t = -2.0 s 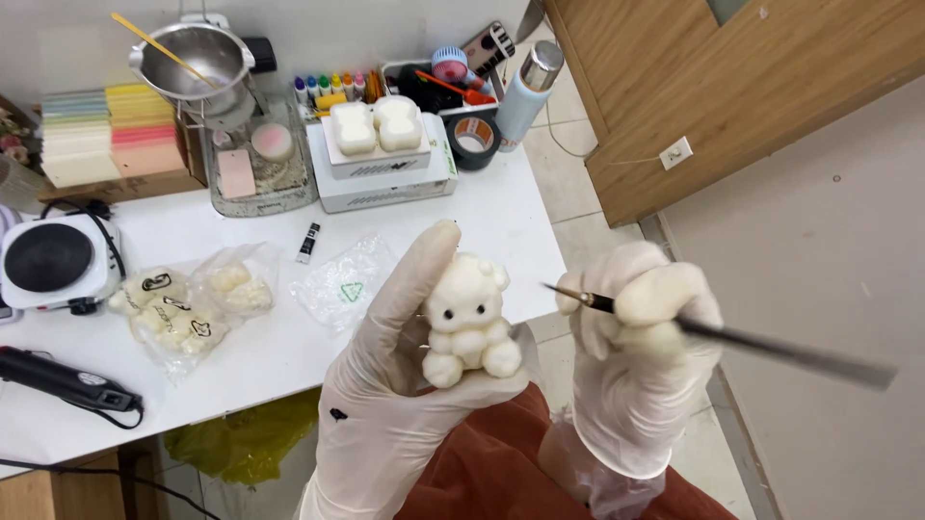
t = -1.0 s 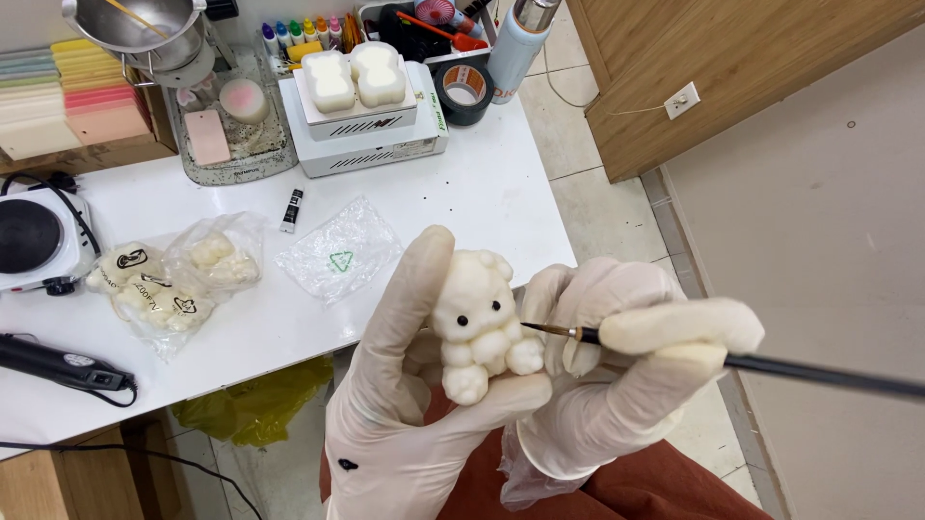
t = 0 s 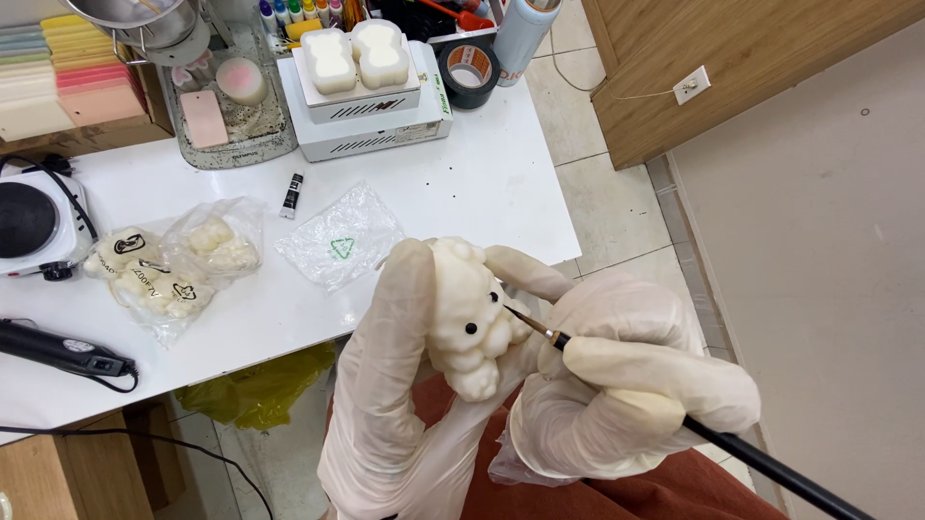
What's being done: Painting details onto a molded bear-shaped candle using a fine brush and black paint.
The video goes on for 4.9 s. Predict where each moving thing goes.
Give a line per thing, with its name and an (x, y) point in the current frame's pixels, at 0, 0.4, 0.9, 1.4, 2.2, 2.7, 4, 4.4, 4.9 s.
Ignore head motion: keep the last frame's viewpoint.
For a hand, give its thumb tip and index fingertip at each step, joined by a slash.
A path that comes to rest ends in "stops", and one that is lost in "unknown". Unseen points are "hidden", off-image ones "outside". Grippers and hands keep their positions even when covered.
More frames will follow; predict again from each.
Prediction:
left hand: (521, 364)/(444, 233) (453, 323)/(478, 280) (409, 263)/(516, 287) (521, 382)/(434, 277) (520, 379)/(459, 275) (441, 302)/(493, 276) (413, 283)/(492, 282) (415, 284)/(493, 280) (414, 282)/(493, 274)
right hand: (662, 390)/(625, 340) (676, 410)/(624, 351) (668, 396)/(624, 353) (676, 422)/(624, 349) (678, 428)/(622, 362) (677, 422)/(623, 354) (655, 397)/(599, 345) (665, 409)/(610, 347) (664, 402)/(612, 346)

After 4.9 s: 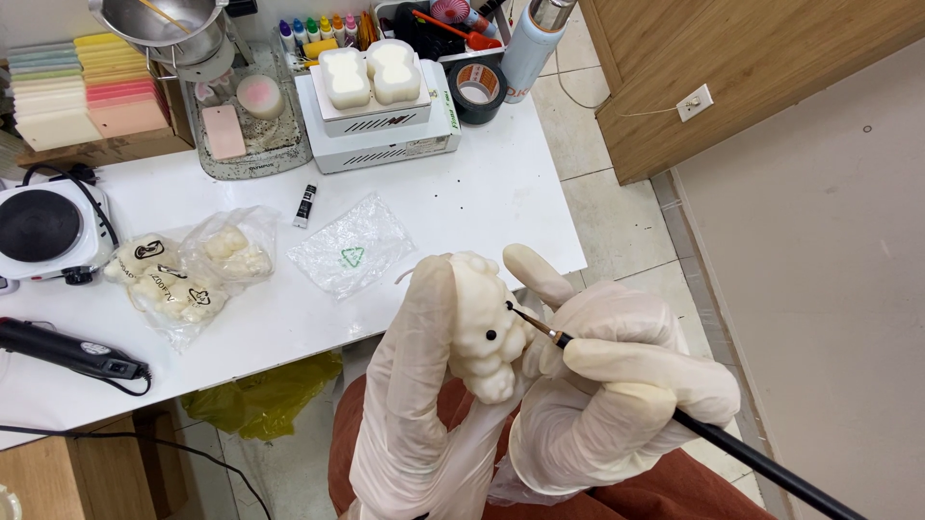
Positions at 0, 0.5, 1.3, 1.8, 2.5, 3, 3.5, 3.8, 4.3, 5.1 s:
white bear-shaped candle: (484, 325) (481, 325) (473, 310) (455, 310) (483, 316) (465, 318) (440, 255) (454, 283) (448, 299) (457, 305)
fine black paintbrush: (685, 419) (682, 418) (746, 366) (727, 345) (755, 334) (719, 322) (630, 240) (625, 216) (695, 318) (660, 334)
left hand: (422, 284)/(498, 278) (419, 282)/(495, 279) (513, 371)/(435, 242) (526, 369)/(426, 234) (529, 367)/(470, 258) (523, 368)/(420, 242) (450, 297)/(373, 229) (478, 321)/(386, 222) (504, 326)/(411, 244) (497, 324)/(396, 250)
right hand: (662, 396)/(612, 346) (657, 390)/(606, 341) (721, 340)/(649, 332) (664, 342)/(601, 321) (670, 312)/(634, 330) (635, 279)/(619, 301) (585, 218)/(540, 239) (597, 201)/(548, 228) (628, 314)/(571, 295) (598, 326)/(551, 296)

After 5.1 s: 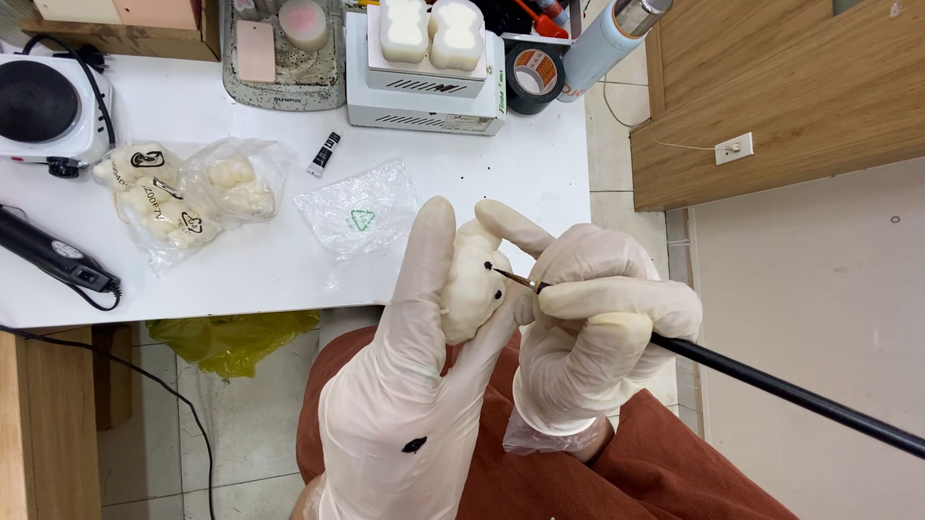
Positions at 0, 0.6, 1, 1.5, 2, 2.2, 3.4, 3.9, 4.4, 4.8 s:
left hand: (505, 309)/(424, 205) (504, 315)/(431, 207) (501, 315)/(429, 213) (506, 318)/(433, 212) (511, 318)/(433, 211) (506, 320)/(434, 217) (512, 317)/(430, 212) (516, 314)/(436, 212) stops
right hand: (630, 331)/(576, 291) (626, 330)/(573, 296) (628, 322)/(587, 295) (629, 320)/(576, 296) (629, 326)/(583, 294) (628, 327)/(581, 292) (626, 325)/(580, 294) (625, 319)/(579, 293) (632, 310)/(584, 292) (637, 320)/(588, 296)

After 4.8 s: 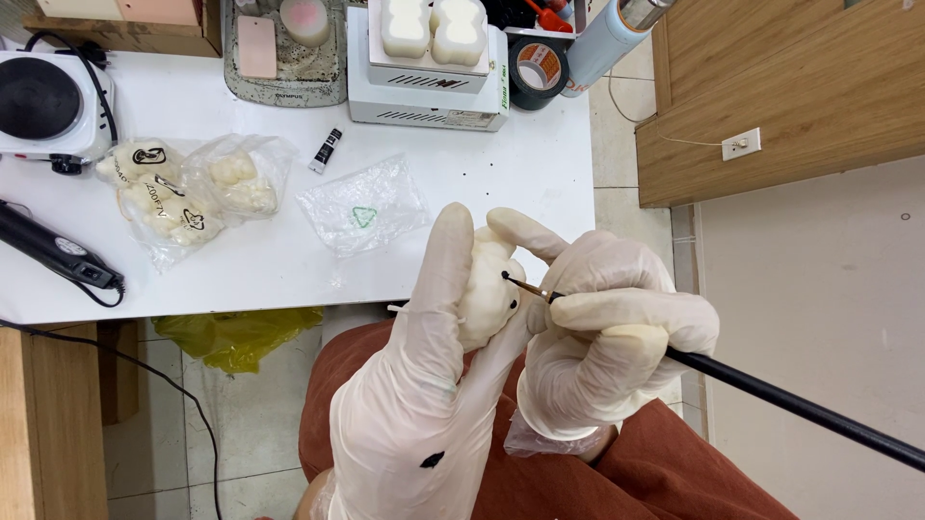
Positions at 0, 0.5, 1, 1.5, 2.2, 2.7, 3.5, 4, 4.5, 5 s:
white bear-shaped candle: (488, 287) (482, 280) (472, 257) (458, 265) (477, 289) (491, 299) (493, 305) stops
fine black paintbrush: (708, 367) (734, 347) (670, 219) (644, 235) (749, 265) (747, 311) (735, 314) (734, 309) stops
left hand: (520, 319)/(446, 213) (515, 315)/(454, 202) (510, 300)/(430, 142) (520, 342)/(431, 163) (517, 376)/(465, 197) (523, 389)/(481, 214) (522, 396)/(498, 224) (529, 401)/(506, 227) (530, 402)/(508, 228) (530, 405)/(513, 234)
right hand: (647, 325)/(596, 299) (697, 330)/(624, 287) (652, 196)/(607, 218) (624, 212)/(582, 225) (682, 262)/(604, 282) (688, 280)/(626, 280) (685, 312)/(615, 291) (697, 311)/(619, 293) (671, 287)/(614, 294) (686, 292)/(615, 299)

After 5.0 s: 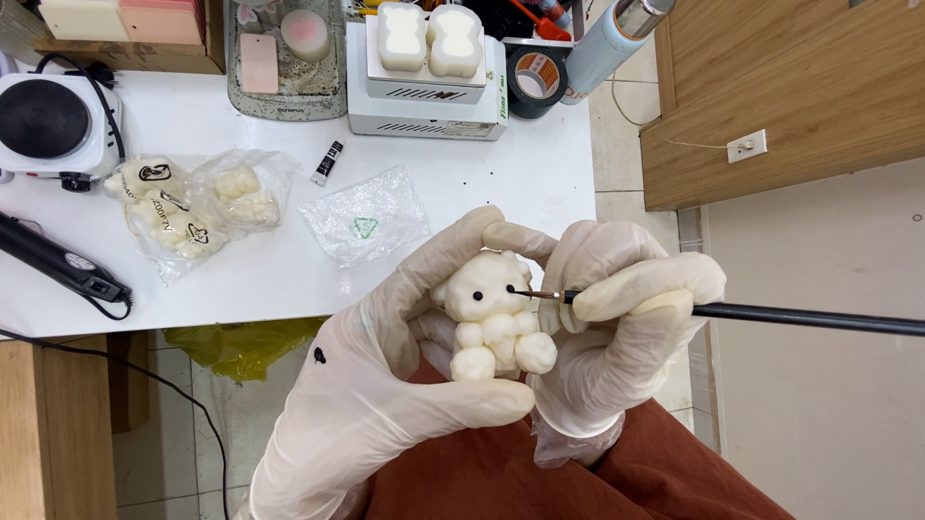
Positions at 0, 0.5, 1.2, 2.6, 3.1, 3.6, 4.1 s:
white bear-shaped candle: (494, 315) (495, 315) (493, 316) (503, 328) stops
fine black paintbrush: (720, 311) (717, 316) (717, 311) (716, 399) (719, 395) (725, 410) (698, 415)
left hand: (526, 409)/(510, 244) (519, 404)/(493, 237) (522, 403)/(492, 236) (542, 421)/(498, 237) (543, 419)/(500, 236) (542, 421)/(501, 240) (543, 424)/(498, 244)
right hand: (674, 300)/(608, 307) (687, 319)/(614, 302) (689, 317)/(610, 308) (685, 395)/(637, 327) (698, 394)/(646, 324) (712, 408)/(660, 333) (624, 376)/(628, 338)

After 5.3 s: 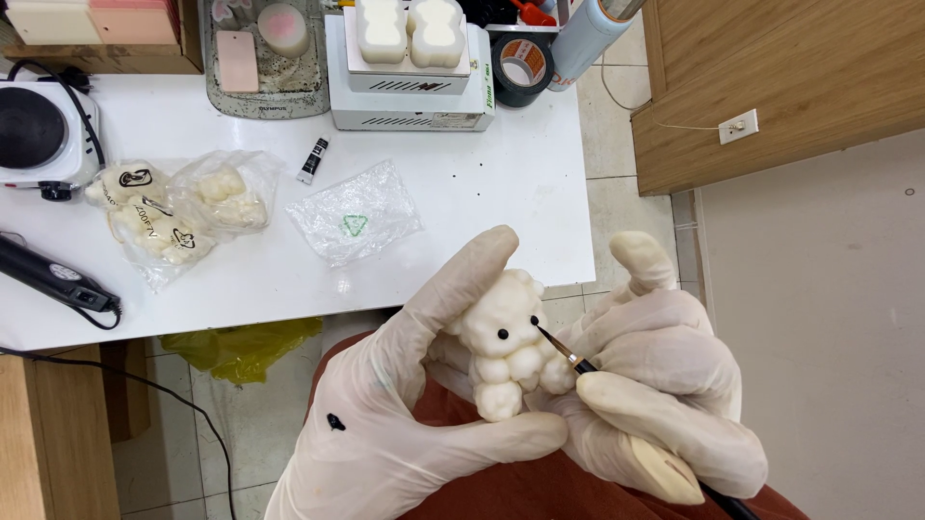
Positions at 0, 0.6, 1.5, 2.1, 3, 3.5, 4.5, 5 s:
fine black paintbrush: (658, 441) (670, 436) (678, 432) (679, 432) (687, 435) (692, 436) (681, 437) (683, 435)
right hand: (540, 387)/(595, 383) (572, 384)/(595, 379) (575, 377)/(605, 380) (580, 375)/(604, 383) (554, 377)/(597, 378) (547, 361)/(632, 368) (541, 358)/(595, 373) (539, 357)/(594, 369)

